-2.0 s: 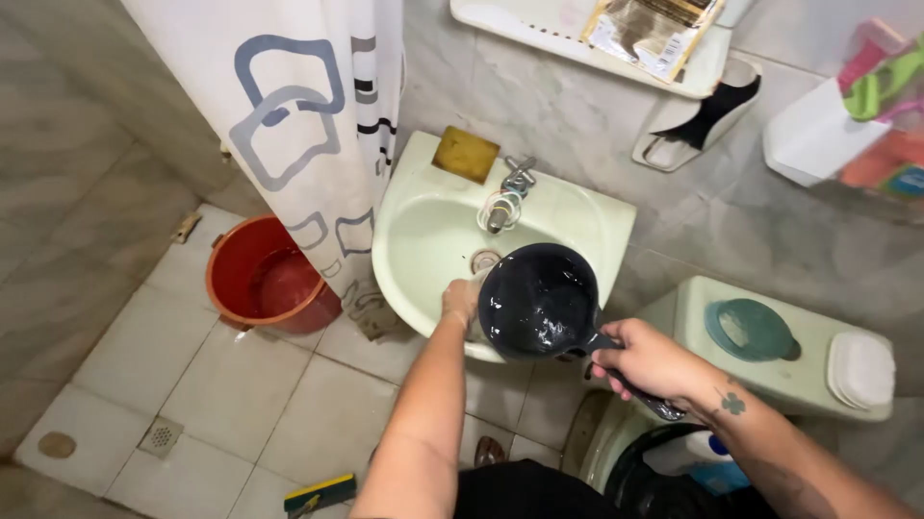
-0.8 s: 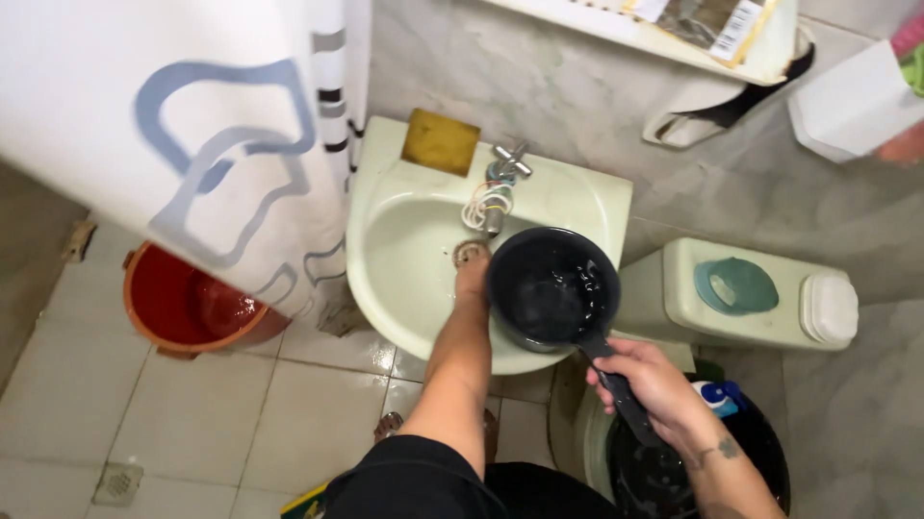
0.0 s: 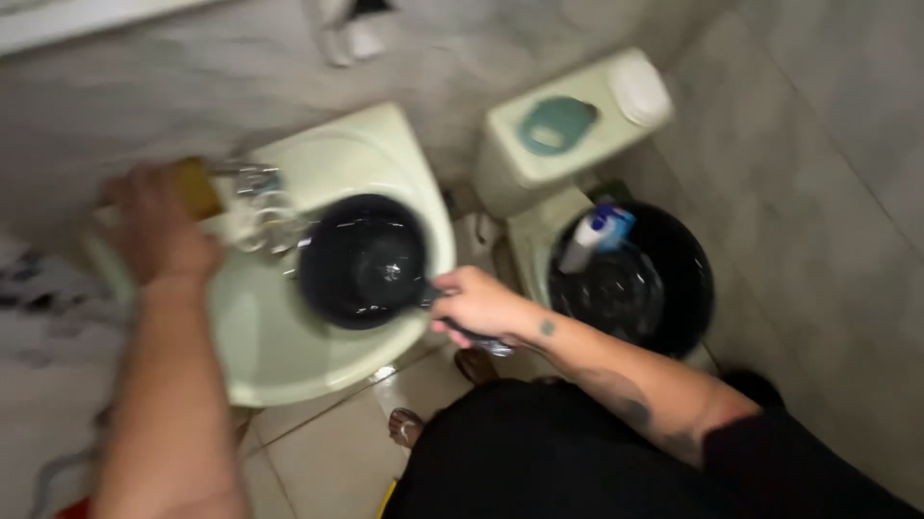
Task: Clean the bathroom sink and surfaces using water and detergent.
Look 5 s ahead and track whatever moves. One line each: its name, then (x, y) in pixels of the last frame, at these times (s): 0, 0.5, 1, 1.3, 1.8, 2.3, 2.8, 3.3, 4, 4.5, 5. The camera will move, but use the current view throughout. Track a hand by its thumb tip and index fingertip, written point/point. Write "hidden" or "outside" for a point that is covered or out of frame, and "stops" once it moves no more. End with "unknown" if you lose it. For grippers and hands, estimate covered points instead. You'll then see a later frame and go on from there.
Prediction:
black plastic water dipper: (364, 262) (367, 271) (369, 266) (344, 289) (166, 335) (163, 295) (160, 350) (268, 314) (365, 265) (377, 261) (383, 237)
yellow sponge: (191, 189) hidden hidden hidden (197, 224) (207, 269) (223, 267) (238, 264) (337, 238) hidden hidden
left hand: (209, 236)/(166, 168) (311, 297)/(305, 288) (321, 277)/(334, 274) (315, 294)/(300, 290) (180, 240)/(127, 221) (174, 306)/(144, 269) (207, 210)/(150, 193) (194, 298)/(191, 267) (309, 257)/(312, 254) (328, 292)/(332, 293) (313, 290)/(306, 287)
right hand: (436, 313)/(424, 297) (431, 318)/(429, 313) (439, 294)/(438, 264) (418, 305)/(420, 312) (232, 310)/(249, 328) (209, 250)/(221, 272) (211, 307)/(221, 327) (335, 298)/(345, 320) (436, 299)/(427, 305) (462, 293)/(457, 305) (457, 291)/(444, 277)

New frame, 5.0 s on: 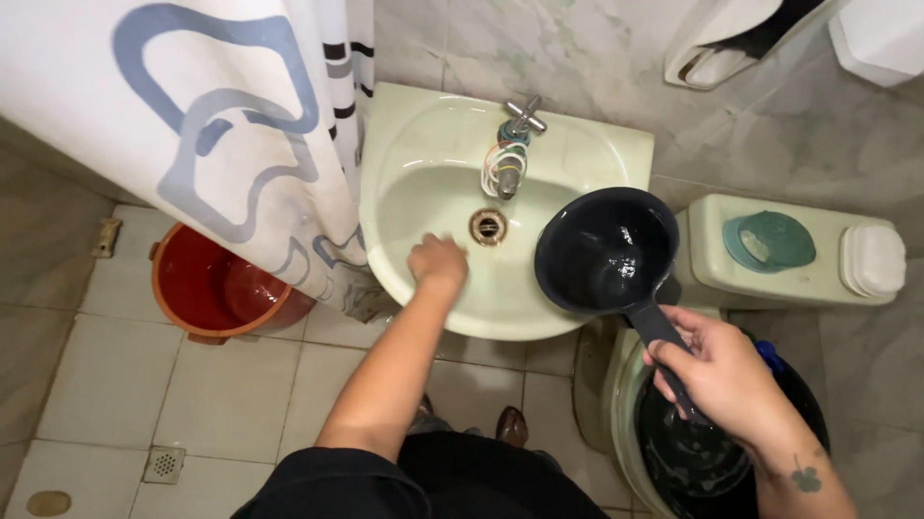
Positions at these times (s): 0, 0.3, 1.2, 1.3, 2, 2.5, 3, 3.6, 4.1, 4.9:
black plastic water dipper: (609, 254) (602, 258) (706, 195) (710, 182) (725, 188) (695, 225) (655, 252) (652, 244) (649, 255) (627, 259)
yellow sponge: hidden hidden hidden hidden (611, 167) (558, 227) (518, 272) (539, 260) (505, 251) (443, 235)
left hand: (467, 251)/(459, 244) (525, 278)/(514, 269) (600, 219)/(606, 200) (601, 185)/(605, 169) (597, 177)/(607, 161) (594, 249)/(602, 240) (519, 255)/(519, 267) (557, 272)/(557, 256) (550, 269)/(530, 268) (452, 243)/(429, 226)
right hand: (651, 341)/(637, 320) (651, 347)/(650, 314) (718, 276)/(734, 242) (718, 259)/(730, 230) (731, 264)/(747, 234) (693, 301)/(710, 267) (655, 335)/(668, 295) (635, 366)/(643, 312) (625, 368)/(635, 319) (606, 363)/(617, 314)

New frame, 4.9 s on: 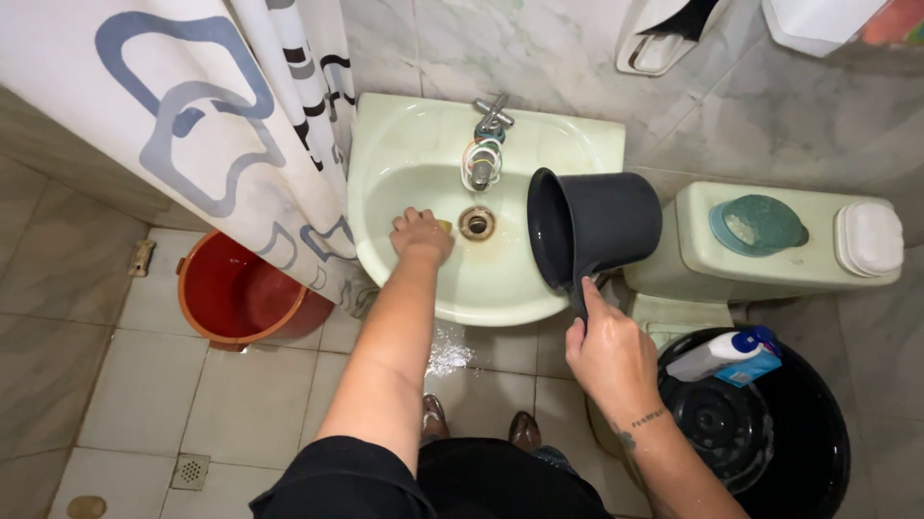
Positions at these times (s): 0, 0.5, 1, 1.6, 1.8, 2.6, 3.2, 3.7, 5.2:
black plastic water dipper: (592, 226) (623, 222) (638, 214) (599, 195) (609, 196) (591, 202) (635, 224) (638, 231) (738, 243)
yellow sponge: (439, 228) (511, 254) (457, 283) (502, 316) (574, 292) (409, 295) (408, 142) (405, 159) (629, 172)
left hand: (447, 235)/(426, 220) (507, 255)/(508, 256) (497, 284)/(491, 283) (487, 323)/(507, 322) (568, 312)/(576, 304) (398, 309)/(413, 290) (398, 157)/(418, 141) (396, 165)/(400, 159) (614, 175)/(610, 173)
right hand: (577, 324)/(587, 279) (603, 323)/(615, 282) (617, 308)/(631, 271) (594, 289)/(603, 251) (602, 294)/(613, 253) (585, 296)/(597, 256) (609, 310)/(634, 274) (612, 315)/(639, 282) (716, 339)/(736, 305)

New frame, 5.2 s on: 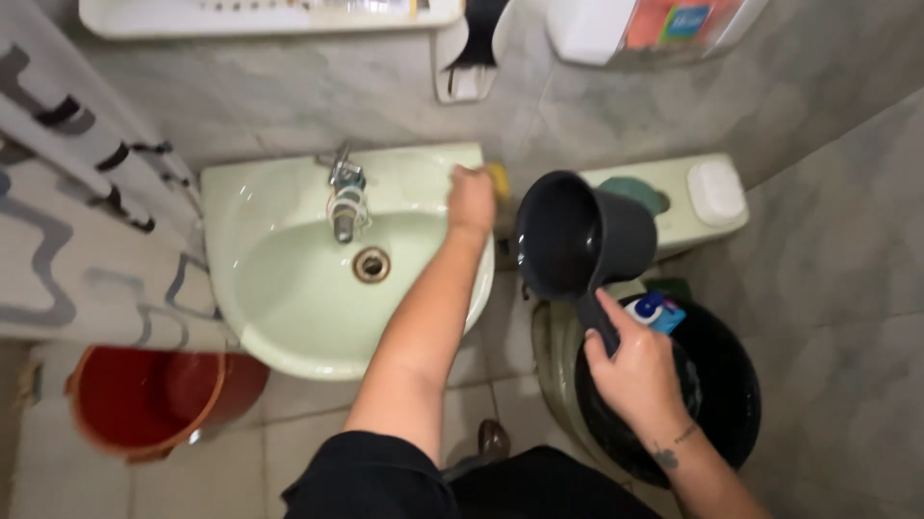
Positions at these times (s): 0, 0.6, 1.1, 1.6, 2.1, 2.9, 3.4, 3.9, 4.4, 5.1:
black plastic water dipper: (582, 236) (547, 259) (546, 254) (506, 266) (451, 295) (310, 368) outside outside (131, 405) (148, 422)
yellow sponge: (494, 182) (363, 358) (388, 337) (428, 275) (381, 345) (225, 494) outside outside outside outside
left hand: (480, 188)/(477, 186) (352, 359)/(359, 346) (385, 321)/(376, 325) (429, 284)/(427, 280) (378, 334)/(376, 332) (348, 360)/(328, 347) outside outside (136, 518)/outside outside
right hand: (589, 332)/(599, 292) (582, 357)/(578, 313) (578, 352)/(580, 306) (532, 365)/(538, 321) (486, 392)/(486, 345) (408, 477)/(405, 454) outside (75, 512)/(69, 482) (160, 411)/(166, 401) (164, 403)/(179, 411)

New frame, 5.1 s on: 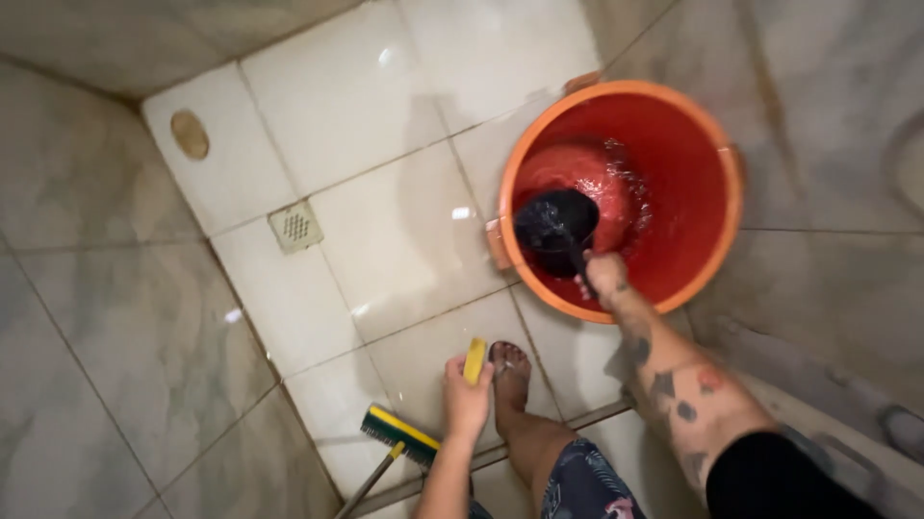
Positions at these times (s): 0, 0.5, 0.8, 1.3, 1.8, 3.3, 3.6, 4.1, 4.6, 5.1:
black plastic water dipper: (556, 231) (686, 323) outside outside outside outside outside outside hidden outside
yellow sponge: (474, 360) (512, 413) (591, 494) outside outside outside stops
left hand: (489, 363)/(468, 357) (516, 416)/(489, 396) (586, 484)/(564, 428) outside outside outside outside outside outside outside
right hand: (587, 249)/(580, 269) (710, 442)/(700, 443) outside outside outside outside outside outside unknown

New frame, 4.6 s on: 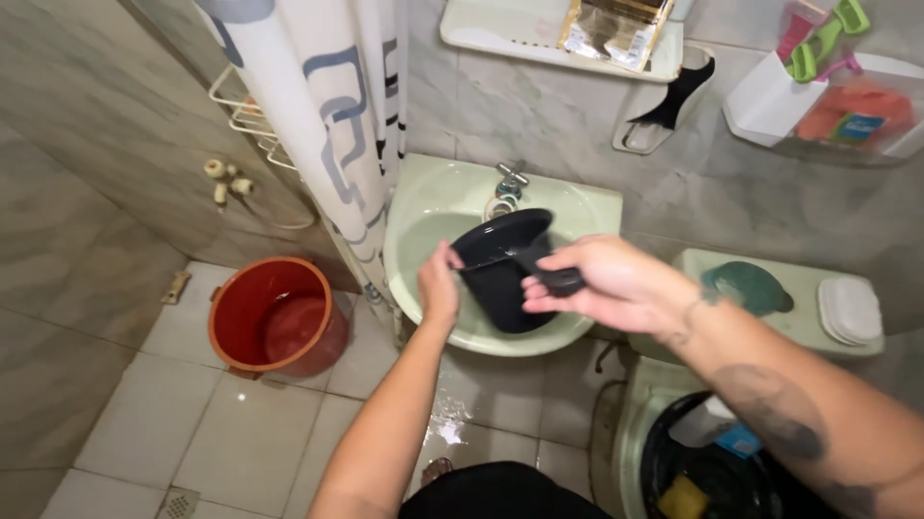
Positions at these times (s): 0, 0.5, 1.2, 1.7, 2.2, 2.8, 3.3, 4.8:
black plastic water dipper: (508, 270) (441, 304) (412, 235) (405, 181) (420, 303) (482, 333) (585, 362) (707, 415)
left hand: (440, 244)/(456, 267) (373, 250)/(376, 268) (337, 196)/(365, 192) (323, 161)/(354, 142) (365, 233)/(375, 241) (439, 260)/(436, 283) (565, 281)/(553, 301) (758, 457)/(742, 450)
right hand: (550, 258)/(538, 265) (501, 215)/(495, 231) (404, 218)/(395, 218) (422, 180)/(410, 175) (495, 258)/(484, 254) (497, 298)/(531, 285) (635, 323)/(649, 326) (756, 426)/(758, 412)

